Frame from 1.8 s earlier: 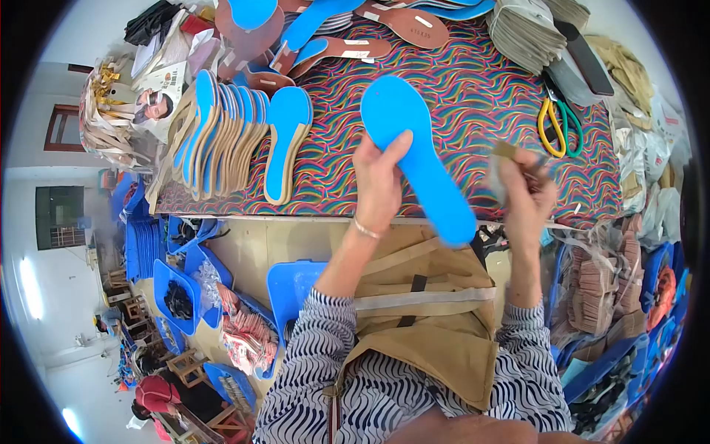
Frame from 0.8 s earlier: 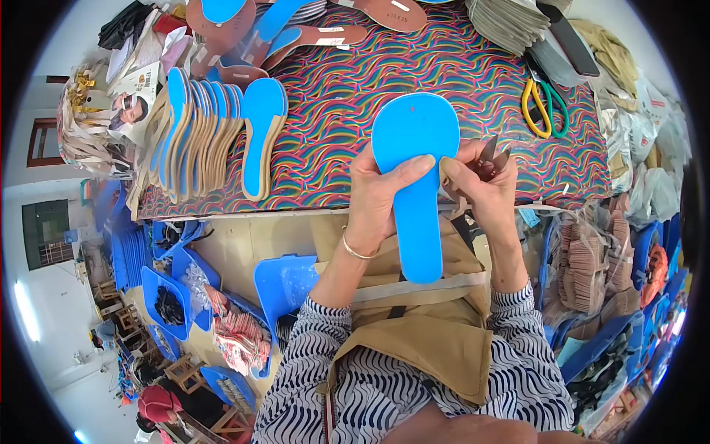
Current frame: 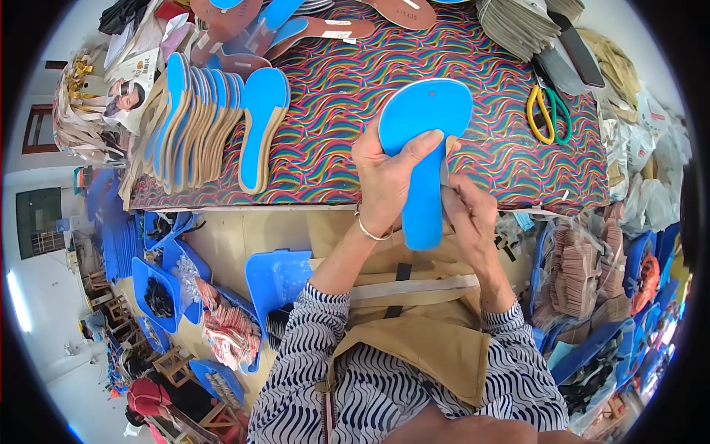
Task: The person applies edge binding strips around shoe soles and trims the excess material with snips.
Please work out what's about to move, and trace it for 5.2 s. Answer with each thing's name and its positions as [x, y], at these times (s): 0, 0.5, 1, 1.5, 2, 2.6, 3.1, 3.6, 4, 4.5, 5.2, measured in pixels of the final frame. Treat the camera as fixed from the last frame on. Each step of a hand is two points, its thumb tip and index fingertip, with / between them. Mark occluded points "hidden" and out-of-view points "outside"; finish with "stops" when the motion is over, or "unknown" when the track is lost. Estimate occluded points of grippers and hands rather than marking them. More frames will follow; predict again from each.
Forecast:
blue and brown shoe sole: [424, 162] [422, 134] [406, 122] [436, 146] [450, 164] [367, 124] [363, 143] [402, 216] [356, 212] [390, 248] [417, 211]
small dark thread snips: [463, 198] [471, 196] [484, 224] [507, 177] [503, 171] [464, 231] [465, 226] [480, 222] [490, 213] [538, 212] [481, 215]
long beige binding strip: [447, 172] [450, 156] [450, 171] [461, 175] [464, 196] [435, 190] [431, 186] [443, 211] [442, 224] [462, 201] [439, 206]
left hand: [437, 132]/[430, 108] [429, 146]/[443, 135] [421, 134]/[443, 136] [447, 162]/[457, 173] [471, 195]/[474, 186] [389, 123]/[401, 123] [381, 137]/[396, 147] [428, 222]/[438, 176] [372, 218]/[399, 200] [432, 237]/[433, 228] [385, 137]/[414, 138]
right hand: [444, 192]/[440, 188] [448, 186]/[453, 169] [465, 211]/[468, 203] [476, 180]/[474, 173] [468, 163]/[471, 157] [452, 230]/[445, 197] [436, 212]/[443, 198] [451, 224]/[449, 204] [462, 246]/[458, 234] [495, 214]/[499, 204] [446, 213]/[443, 204]

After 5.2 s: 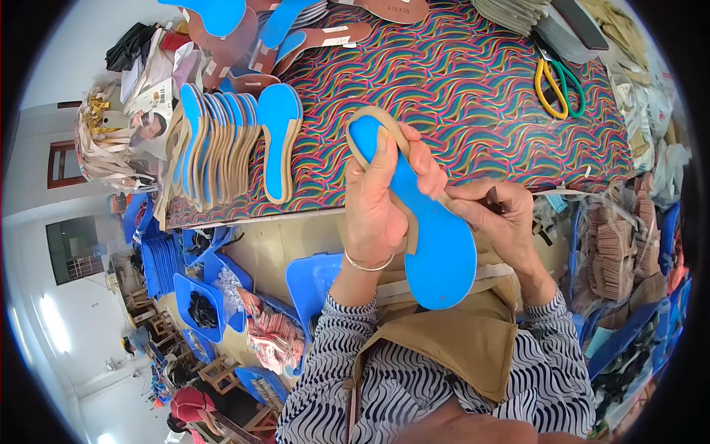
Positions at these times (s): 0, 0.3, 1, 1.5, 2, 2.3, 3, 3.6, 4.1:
blue and brown shoe sole: [419, 205] [431, 197] [395, 175] [321, 146] [257, 163] [248, 157] [213, 152] [158, 149] [193, 130]
small dark thread snips: [491, 202] [496, 187] [490, 197] [602, 218] [656, 145] [629, 120] [645, 206] hidden hidden
long beige binding strip: [444, 198] [450, 181] [459, 174] [491, 173] [481, 127] [468, 97] [506, 147] [547, 195] [523, 198]
left hand: [378, 138]/[407, 134] [441, 157]/[434, 140] [431, 147]/[438, 139] [307, 93]/[319, 91] [238, 136]/[245, 129] [231, 134]/[237, 130] [203, 140]/[211, 134] [142, 136]/[149, 130] [186, 112]/[195, 96]
right hand: [456, 204]/[451, 195] [455, 194]/[458, 191] [467, 188]/[464, 160] [574, 236]/[577, 224] [640, 137]/[636, 144] [617, 115]/[615, 123] [635, 217]/[641, 203] [664, 264]/[664, 260] unknown

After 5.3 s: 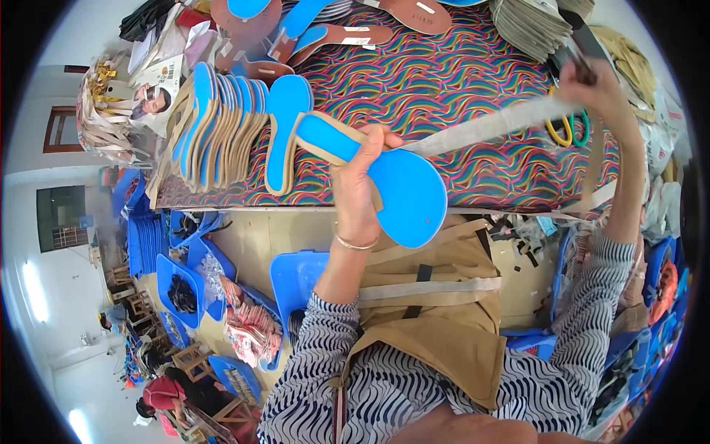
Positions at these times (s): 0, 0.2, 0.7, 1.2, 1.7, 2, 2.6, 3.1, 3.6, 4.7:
blue and brown shoe sole: [380, 172] [399, 174] [401, 188] [399, 197] [407, 189] [417, 189] [438, 223] [437, 220] [446, 212] [410, 173]
small dark thread snips: [581, 67] [553, 77] [446, 175] [455, 173] [468, 183] [481, 187] [485, 150] [483, 184] [493, 161] [458, 194]
long beige binding strip: [494, 124] [491, 107] [497, 117] stops
left hand: [374, 131]/[381, 130] [388, 135]/[397, 134] [390, 151]/[395, 151] [395, 157]/[404, 156] [433, 174]/[427, 164] [446, 187]/[441, 167] [462, 224]/[454, 216] [461, 223]/[455, 212] [462, 212]/[454, 194] [390, 149]/[401, 173]
right hand: [557, 96]/[559, 92] [530, 61]/[527, 59] [455, 178]/[441, 181] [465, 166]/[456, 173] [440, 193]/[455, 199] [453, 197]/[460, 203] [463, 160]/[478, 170] [458, 183]/[452, 183] [465, 153]/[458, 159] [433, 196]/[434, 194]

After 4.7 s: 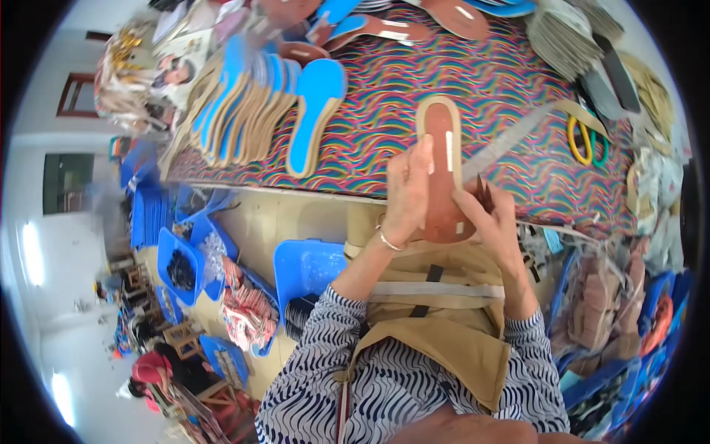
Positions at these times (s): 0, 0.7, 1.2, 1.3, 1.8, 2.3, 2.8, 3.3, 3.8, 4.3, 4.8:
blue and brown shoe sole: [442, 169] [312, 110] stops
blue and brown shoe sole: [451, 13] [451, 13] [452, 9] [456, 6] [405, 52] [434, 181] [449, 176] [464, 184] [464, 175] [460, 179] [458, 179]
small dark thread snips: [484, 195] [494, 170] [466, 183] [469, 183] [472, 186] [503, 180] [504, 183] [528, 172] [515, 187] [521, 178] [521, 176]
long beige binding strip: [521, 130] [520, 129] [531, 121] [533, 120] [540, 124] [543, 152] [547, 151] [556, 145] [558, 163] [554, 158] [553, 158]
left hand: [425, 143]/[432, 168] [299, 128]/[288, 109] [445, 19]/outside [448, 16]/[466, 1] [378, 17]/[375, 6] [433, 151]/[428, 135] [453, 152]/[442, 132] [477, 164]/[469, 144] [480, 157]/[474, 147] [465, 151]/[462, 146] [460, 148]/[456, 139]
right hand: [460, 194]/[461, 193] [487, 164]/[476, 149] [477, 188]/[463, 164] [478, 188]/[466, 165] [483, 183]/[479, 169] [476, 174]/[475, 154] [485, 180]/[481, 171] [494, 170]/[497, 168] [488, 173]/[494, 161] [495, 166]/[493, 156] [497, 167]/[496, 154]

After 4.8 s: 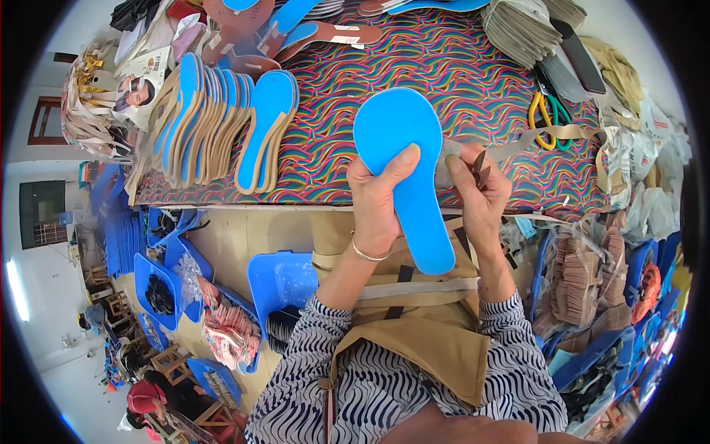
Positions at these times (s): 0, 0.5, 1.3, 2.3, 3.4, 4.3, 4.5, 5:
blue and brown shoe sole: [412, 181] [411, 176] [410, 167] [377, 127] [430, 172] [347, 138] [350, 152] [379, 190]
small dark thread snips: [479, 170] [489, 169] [453, 202] [466, 216] [479, 164] [458, 219] [469, 202] [470, 201]
long beige binding strip: [513, 148] [513, 147] [501, 169] [506, 188] [525, 186] [525, 206] [531, 208] [549, 214]
left hand: [411, 149]/[407, 140] [416, 152]/[410, 143] [423, 137]/[423, 126] [386, 118]/[408, 117] [453, 191]/[458, 170] [351, 118]/[368, 117] [373, 144]/[386, 142] [414, 222]/[429, 183]
right hand: [453, 163]/[451, 150] [458, 169]/[452, 155] [438, 191]/[434, 180] [446, 204]/[447, 194] [442, 159]/[449, 157] [431, 206]/[426, 189] [442, 191]/[437, 179] [447, 199]/[439, 187]

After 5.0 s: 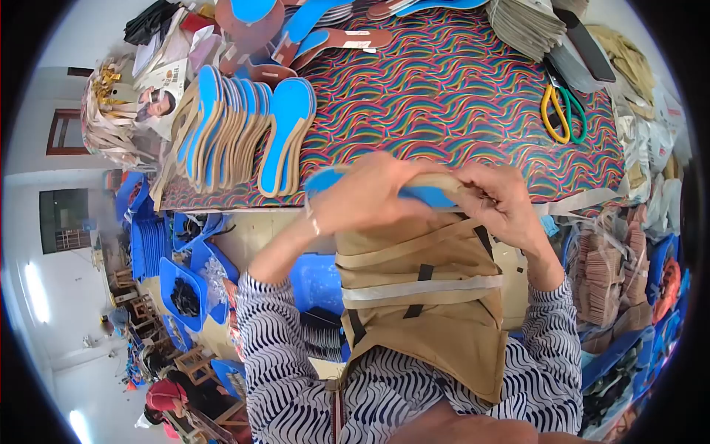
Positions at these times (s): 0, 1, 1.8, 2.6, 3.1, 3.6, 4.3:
blue and brown shoe sole: [394, 189] [431, 201] [434, 184] [404, 159] [401, 171] [408, 188] [407, 180]
small dark thread snips: [481, 196] [496, 190] [499, 179] [598, 70] [461, 191] [446, 162] [466, 186]
long beige binding strip: [560, 206] [566, 201] [568, 191] [506, 110] stops
left hand: [428, 219]/[442, 180] [431, 150]/[444, 130] [463, 158]/[475, 152] [389, 113]/[401, 118] [381, 128]/[395, 129] [394, 143]/[408, 142] [426, 156]/[426, 148]
right hand: [459, 196]/[451, 184] [456, 192]/[455, 186] [466, 181]/[464, 176] [573, 79]/[574, 73] [467, 174]/[451, 182] [456, 176]/[444, 177] [441, 187]/[453, 190]

